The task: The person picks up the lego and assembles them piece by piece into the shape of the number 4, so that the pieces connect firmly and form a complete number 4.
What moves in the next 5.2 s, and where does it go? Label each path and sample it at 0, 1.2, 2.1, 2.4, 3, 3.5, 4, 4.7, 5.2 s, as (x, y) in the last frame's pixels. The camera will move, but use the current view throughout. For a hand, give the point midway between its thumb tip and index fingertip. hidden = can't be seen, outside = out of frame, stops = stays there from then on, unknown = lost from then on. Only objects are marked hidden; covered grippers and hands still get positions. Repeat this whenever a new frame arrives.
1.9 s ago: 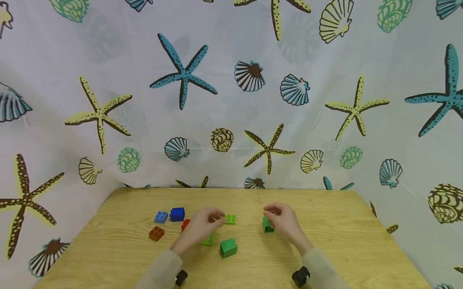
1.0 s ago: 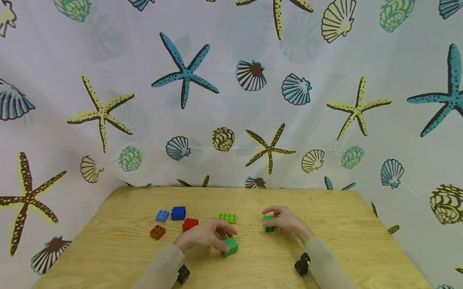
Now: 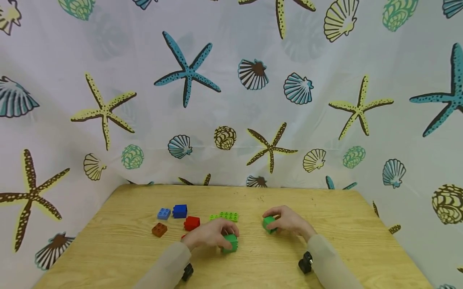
green lego brick: (269, 225) (253, 235) (249, 238) (249, 238) (247, 239) stops
green lego brick: (230, 243) (235, 225) (238, 221) (240, 219) (245, 224) (247, 226) stops
left hand: (224, 231) (225, 212) (227, 211) (228, 209) (233, 215) (235, 218) stops
right hand: (249, 213) (238, 224) (236, 227) (236, 227) (234, 226) (233, 226) (233, 226) (234, 226) (235, 218)

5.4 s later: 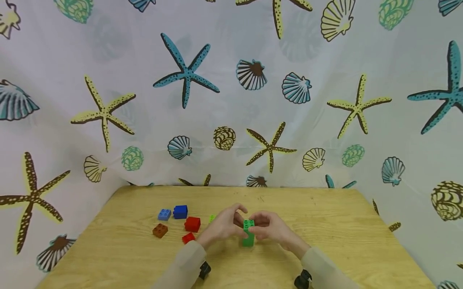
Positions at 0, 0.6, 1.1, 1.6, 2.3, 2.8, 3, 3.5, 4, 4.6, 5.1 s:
long lime green lego plate: hidden hidden (231, 216) (231, 216) (231, 216) (231, 216) (231, 217) (230, 214) (230, 205) (234, 205) (238, 207)
left hand: (235, 216) (225, 215) (218, 206) (217, 204) (217, 207) (218, 208) (218, 209) (218, 207) (219, 200) (222, 198) (226, 202)

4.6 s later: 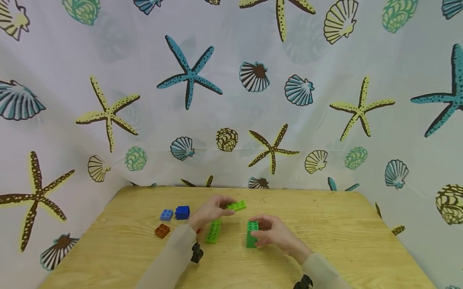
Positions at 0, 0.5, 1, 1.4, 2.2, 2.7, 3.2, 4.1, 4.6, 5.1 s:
long lime green lego plate: (237, 206) (240, 208) (243, 214) (245, 222) stops
left hand: (224, 200) (228, 204) (231, 208) (235, 214) (238, 215) (238, 215) (239, 216) (238, 214) (222, 212) (208, 213)

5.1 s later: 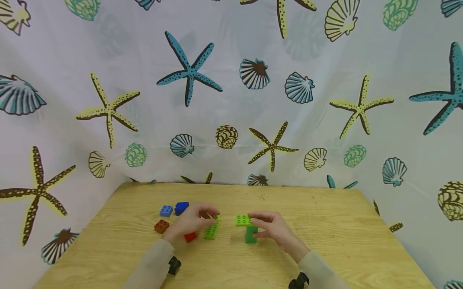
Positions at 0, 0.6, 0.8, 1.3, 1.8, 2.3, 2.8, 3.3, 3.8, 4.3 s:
long lime green lego plate: (211, 231) (211, 231) (211, 231) (216, 232) (216, 233) (220, 233) (222, 228) (228, 221) (229, 216) (236, 218)
left hand: (208, 211) (202, 218) (201, 219) (205, 222) (207, 226) (210, 225) (213, 219) (218, 213) (222, 208) (228, 210)

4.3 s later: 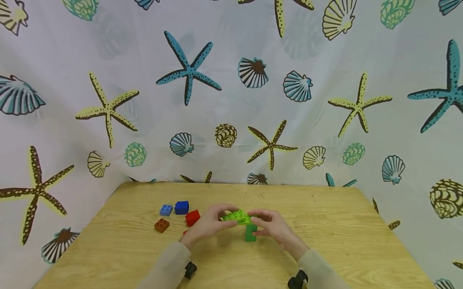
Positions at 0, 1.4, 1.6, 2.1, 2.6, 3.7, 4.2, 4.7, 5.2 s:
left hand: (227, 208) (231, 207) (231, 206) (231, 206) (231, 207) (214, 196) (203, 208) (193, 219) (189, 226)

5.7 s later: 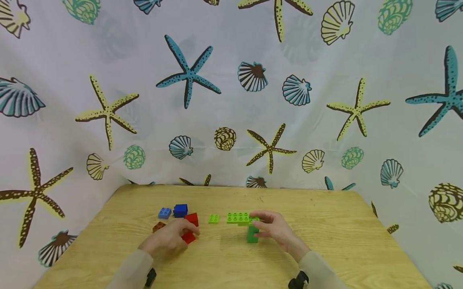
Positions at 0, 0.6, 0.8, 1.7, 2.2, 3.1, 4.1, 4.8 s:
small flat red lego piece: (189, 237) (190, 241) (193, 240) (212, 226) (217, 221) (230, 223) stops
left hand: (186, 230) (186, 233) (190, 229) (205, 218) (211, 213) (223, 212) (225, 211) (224, 207)

